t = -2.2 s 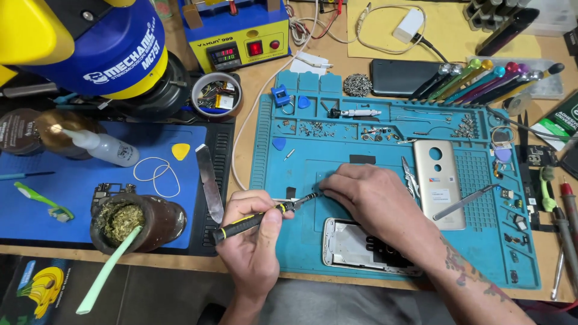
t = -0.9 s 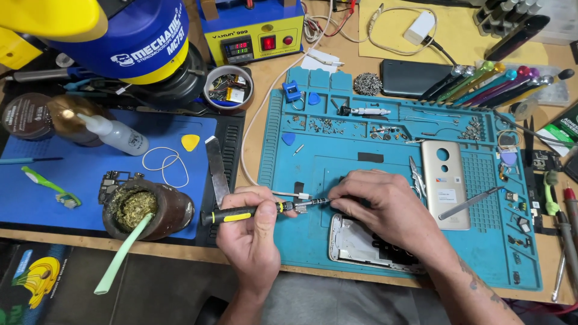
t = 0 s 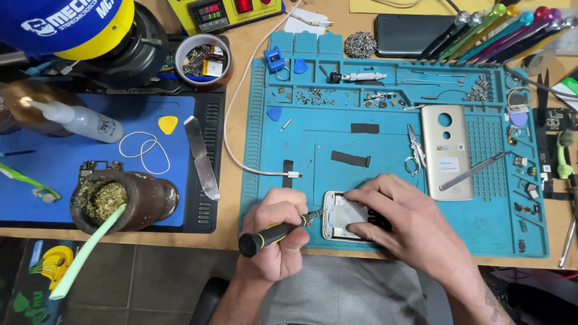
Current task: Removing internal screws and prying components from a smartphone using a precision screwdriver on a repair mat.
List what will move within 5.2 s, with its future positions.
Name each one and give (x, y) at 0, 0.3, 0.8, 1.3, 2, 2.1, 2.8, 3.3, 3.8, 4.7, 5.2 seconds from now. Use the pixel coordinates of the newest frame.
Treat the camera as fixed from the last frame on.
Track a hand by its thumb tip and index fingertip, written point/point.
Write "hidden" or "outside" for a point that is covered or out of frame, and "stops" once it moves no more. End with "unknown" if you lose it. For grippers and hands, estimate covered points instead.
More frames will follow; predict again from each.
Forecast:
black and yellow precision screwdriver: (282, 231) (286, 231) (327, 221) hidden hidden hidden hidden hidden hidden (250, 196) (274, 216)
left hand: (300, 234)/(295, 218) (306, 234)/(298, 220) (343, 207)/(339, 214) (351, 205)/(339, 204) (332, 209)/(331, 217) (352, 217)/(338, 201) (325, 210)/(342, 221) (331, 201)/(330, 219) (330, 200)/(334, 218) (253, 196)/(247, 188) (279, 218)/(272, 208)
right hand: (349, 228)/(348, 194) (349, 227)/(348, 195) (359, 218)/(350, 185) (323, 183)/(356, 230) (373, 200)/(310, 198) (339, 200)/(314, 190) (348, 229)/(294, 220) (333, 218)/(301, 193) (328, 224)/(309, 192) (346, 205)/(349, 170) (349, 206)/(344, 185)

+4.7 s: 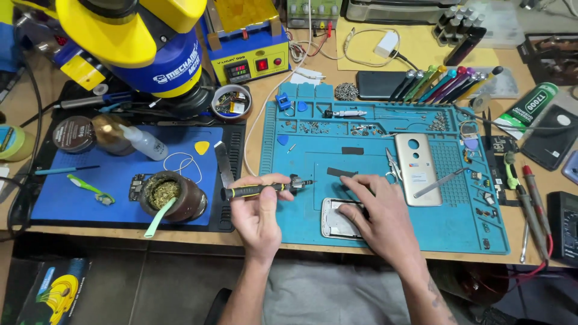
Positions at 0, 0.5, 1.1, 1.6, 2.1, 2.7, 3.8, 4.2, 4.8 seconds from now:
black and yellow precision screwdriver: (266, 189) (284, 205) (286, 207) (336, 231) (276, 196) (283, 212) (336, 194) (312, 206) (250, 184)
left hand: (269, 188)/(264, 183) (288, 204)/(282, 200) (294, 208)/(286, 205) (326, 218)/(344, 219) (283, 195)/(283, 197) (297, 209)/(296, 209) (333, 200)/(316, 216) (317, 196)/(324, 199) (252, 183)/(259, 182)
right hand: (340, 206)/(341, 178) (342, 207)/(338, 190) (341, 209)/(338, 188) (345, 201)/(342, 185) (360, 184)/(347, 172) (358, 187)/(349, 175) (327, 202)/(323, 191) (333, 208)/(311, 196) (341, 236)/(347, 188)

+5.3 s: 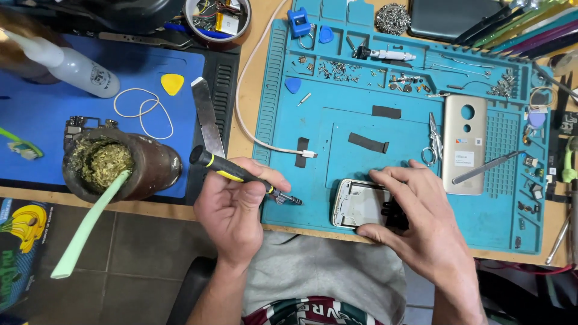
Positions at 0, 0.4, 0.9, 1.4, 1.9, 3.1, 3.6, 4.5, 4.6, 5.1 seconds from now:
black and yellow precision screwdriver: (246, 178) (270, 202) (299, 207) (370, 220) (371, 224) hidden (376, 223) (294, 176) (282, 170) (290, 163)
left hand: (256, 181)/(263, 174) (290, 206)/(283, 197) (322, 211)/(317, 200) (369, 230)/(370, 210) (373, 248)/(359, 229) (371, 219)/(360, 213) (396, 249)/(376, 194) (313, 185)/(310, 178) (296, 174)/(300, 168) (302, 162)/(297, 158)
right hand: (359, 231)/(374, 173) (358, 233)/(374, 175) (359, 234)/(375, 178) (366, 224)/(376, 174) (446, 268)/(361, 250) (417, 219)/(363, 218) (397, 247)/(366, 206) (395, 177)/(378, 146) (379, 184)/(370, 169) (353, 204)/(356, 190)

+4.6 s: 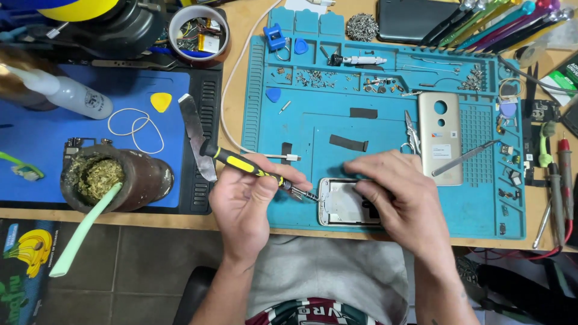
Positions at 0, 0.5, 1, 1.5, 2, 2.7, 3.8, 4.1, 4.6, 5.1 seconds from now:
black and yellow precision screwdriver: (259, 173) (270, 167) (268, 169) (263, 170) (249, 174) (252, 188) (290, 192) (286, 194) (281, 195) (279, 198)
left hand: (271, 175)/(277, 171) (280, 165)/(277, 162) (277, 165)/(272, 162) (268, 167)/(263, 163) (263, 172)/(257, 167) (267, 182)/(262, 182) (298, 196)/(286, 192) (293, 197)/(284, 193) (292, 199)/(283, 195) (295, 200)/(285, 198)
right hand: (356, 182)/(347, 168) (335, 202)/(337, 189) (329, 204)/(331, 205) (333, 193)/(337, 192) (357, 85)/(374, 86) (346, 188)/(341, 182) (344, 195)/(347, 191) (349, 192)/(349, 194) (347, 194)/(347, 196) (344, 194)/(344, 197)

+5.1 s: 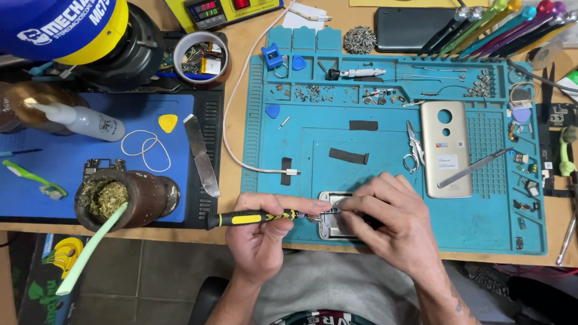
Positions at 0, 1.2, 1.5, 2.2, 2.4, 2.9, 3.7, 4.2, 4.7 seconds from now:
black and yellow precision screwdriver: (269, 216) (257, 218) (267, 229) (344, 236) hidden hidden hidden hidden hidden
left hand: (283, 218)/(277, 214) (267, 226)/(267, 214) (284, 235)/(280, 223) (338, 230)/(356, 209) (336, 244)/(339, 201) (334, 226)/(326, 210) (332, 240)/(326, 208) (326, 238)/(337, 225) (323, 225)/(320, 241)
right hand: (341, 208)/(341, 211) (332, 217)/(337, 205) (337, 213)/(336, 207) (382, 279)/(355, 229) (321, 248)/(296, 230) (313, 239)/(300, 200) (308, 248)/(296, 201) (317, 253)/(304, 206) (347, 234)/(297, 232)

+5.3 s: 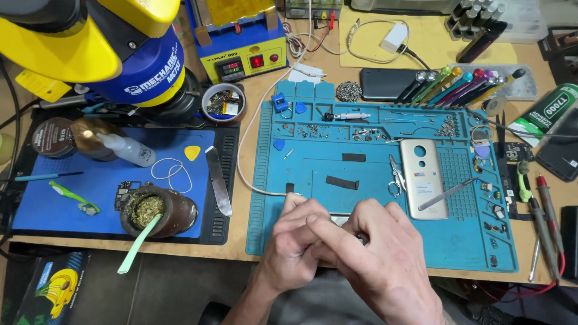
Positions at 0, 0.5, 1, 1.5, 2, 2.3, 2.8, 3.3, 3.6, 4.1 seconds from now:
black and yellow precision screwdriver: hidden (270, 208) (284, 223) (279, 224) (279, 228) (278, 226) (299, 244) hidden hidden hidden
opened white smartphone: (357, 231) (357, 231) (357, 231) (371, 229) (371, 232) (366, 232) stops
left hand: (327, 229)/(325, 243) (273, 210)/(277, 208) (290, 223)/(291, 225) (286, 225)/(285, 224) (281, 227)/(283, 226) (288, 228)/(289, 229) (324, 244)/(317, 241) (340, 247)/(312, 251) (332, 251)/(332, 264) (347, 256)/(326, 251)
right hand: (326, 234)/(314, 217) (355, 234)/(363, 186) (359, 229)/(352, 204) (415, 220)/(429, 185) (411, 223)/(421, 188) (406, 219)/(415, 188) (404, 218)/(407, 190) (328, 245)/(311, 232) (361, 272)/(307, 282) (342, 268)/(313, 266)

